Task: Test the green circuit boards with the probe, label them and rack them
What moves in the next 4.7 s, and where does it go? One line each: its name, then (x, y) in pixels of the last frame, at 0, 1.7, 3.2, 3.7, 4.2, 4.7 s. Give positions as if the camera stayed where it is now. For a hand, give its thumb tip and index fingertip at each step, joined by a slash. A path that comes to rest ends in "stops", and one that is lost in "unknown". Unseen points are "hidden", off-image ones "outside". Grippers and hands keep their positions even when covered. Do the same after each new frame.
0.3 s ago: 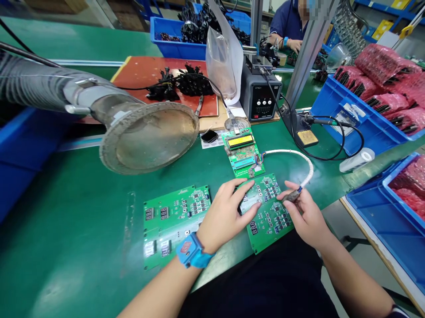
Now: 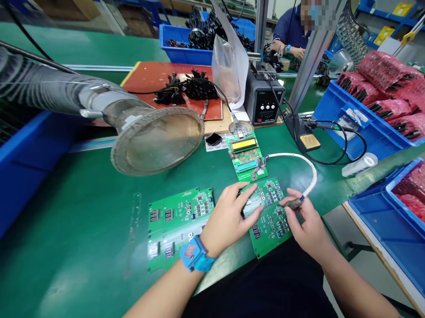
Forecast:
test probe with white cable: (295, 203) (291, 202) (288, 173) (298, 177) stops
green circuit board: (266, 216) hidden (148, 193) hidden hidden hidden
green circuit board: hidden (265, 217) (211, 205) (163, 211) (163, 204) (160, 205)
right hand: (288, 210)/(285, 194) (286, 209)/(281, 195) (281, 177)/(281, 166) (289, 180)/(293, 171) stops

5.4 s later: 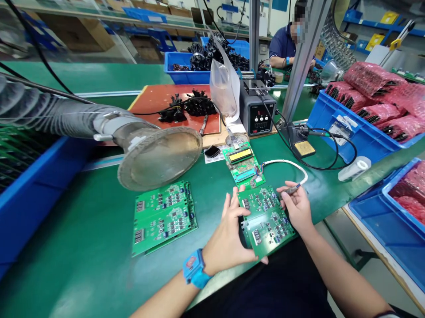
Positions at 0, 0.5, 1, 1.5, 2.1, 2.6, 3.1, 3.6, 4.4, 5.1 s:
test probe with white cable: (292, 190) (285, 180) (277, 181) (275, 182) (274, 182) (274, 183) (274, 183) (275, 184) (290, 205) (290, 208)
left hand: (268, 263)/(252, 215) (276, 261)/(273, 224) (274, 253)/(278, 232) (271, 246)/(277, 232) (271, 243)/(275, 238) (273, 248)/(263, 239) (255, 231)/(268, 219) (257, 230)/(268, 221) (256, 216)/(250, 188) (256, 215)/(250, 189)
right hand: (283, 192)/(286, 185) (277, 185)/(278, 174) (271, 187)/(268, 175) (268, 189)/(266, 175) (270, 189)/(267, 174) (270, 189)/(267, 176) (270, 190)/(267, 177) (270, 190)/(268, 178) (285, 213)/(281, 196) (282, 214)/(280, 201)

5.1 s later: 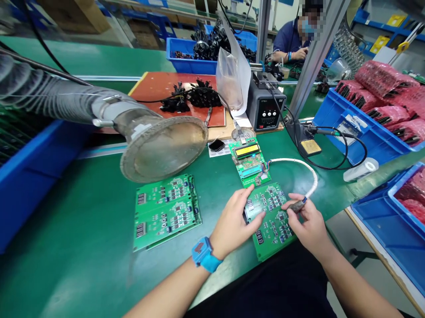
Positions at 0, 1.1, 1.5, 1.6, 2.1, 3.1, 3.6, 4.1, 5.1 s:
test probe with white cable: (297, 206) (298, 205) (299, 205) (299, 205) (299, 206) (288, 181) stops
green circuit board: (269, 221) (270, 220) (270, 221) (270, 221) (269, 222) (165, 224) (163, 222) (161, 220) (159, 214)
left hand: (262, 212)/(257, 185) (257, 208)/(258, 188) (257, 208)/(255, 185) (257, 208)/(254, 185) (257, 208)/(252, 192) (162, 194)/(151, 178) (164, 203)/(143, 191) unknown
right hand: (289, 212)/(287, 198) (292, 212)/(290, 197) (291, 212)/(290, 197) (291, 212)/(290, 197) (292, 211)/(290, 197) (283, 185)/(281, 169) (279, 188)/(276, 173) (280, 188)/(279, 177) (280, 187)/(278, 179)

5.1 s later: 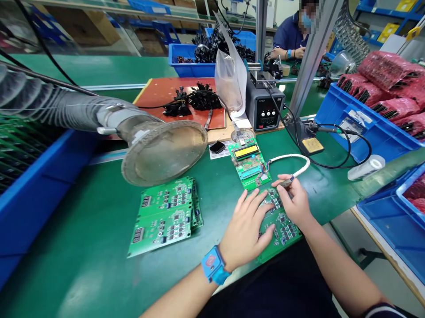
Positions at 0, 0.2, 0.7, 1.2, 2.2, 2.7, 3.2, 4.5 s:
test probe with white cable: (286, 183) (286, 183) (285, 183) (285, 183) (284, 185) (300, 204) (297, 209) (296, 210)
left hand: (270, 225)/(275, 208) (272, 226)/(274, 209) (269, 225)/(273, 210) (282, 242)/(288, 241) (273, 228)/(284, 227) (281, 238)/(280, 230) (280, 235)/(280, 231) (260, 212)/(251, 194)
right hand: (280, 188)/(278, 179) (279, 187)/(277, 179) (279, 188)/(276, 180) (279, 188)/(276, 179) (278, 188)/(276, 180) (294, 208)/(292, 199) (291, 215)/(286, 204) (291, 215)/(286, 206)

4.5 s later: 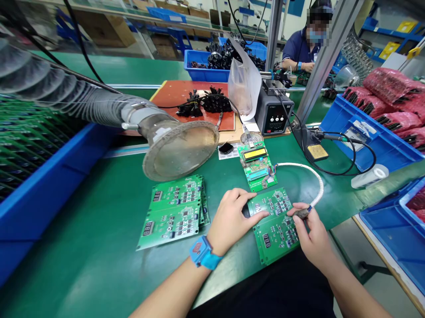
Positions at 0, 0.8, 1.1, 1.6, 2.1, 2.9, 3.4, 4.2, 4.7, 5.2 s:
test probe with white cable: (302, 213) (303, 213) (303, 213) (324, 203) (313, 205) (315, 201) (315, 201) (293, 183) stops
green circuit board: (274, 224) (274, 226) (275, 226) (261, 219) (174, 214) stops
green circuit board: hidden hidden hidden (285, 246) (285, 246) (297, 217) (280, 222) stops
left hand: (266, 214)/(257, 195) (266, 213)/(258, 195) (267, 214)/(258, 195) (249, 201)/(246, 183) (162, 194)/(149, 198) (300, 250)/(293, 176) (280, 279)/(266, 221) (291, 254)/(292, 228) stops
right hand: (296, 218)/(292, 209) (297, 218)/(293, 208) (296, 217)/(293, 208) (318, 204)/(320, 195) (308, 204)/(308, 197) (308, 201)/(308, 194) (307, 200)/(307, 194) (288, 188)/(285, 175) stops

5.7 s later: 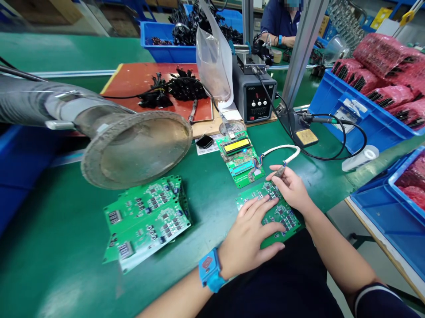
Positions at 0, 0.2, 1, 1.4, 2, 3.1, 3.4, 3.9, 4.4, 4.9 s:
test probe with white cable: (279, 172) (279, 172) (279, 173) (282, 173) (295, 196) (291, 198) (290, 198) (292, 197) (292, 197) (295, 196)
left hand: (280, 245)/(284, 231) (280, 245)/(283, 232) (281, 242)/(271, 229) (281, 243)/(272, 228) (281, 242)/(272, 228) (279, 242)/(278, 208) (279, 243)/(271, 196) (286, 243)/(272, 190) stops
right hand: (273, 177)/(269, 169) (273, 177)/(269, 170) (273, 178)/(270, 170) (276, 179)/(273, 169) (289, 203)/(283, 193) (287, 205)/(280, 202) (286, 204)/(280, 201) (286, 203)/(280, 197) (287, 202)/(281, 200) (289, 200)/(283, 194)

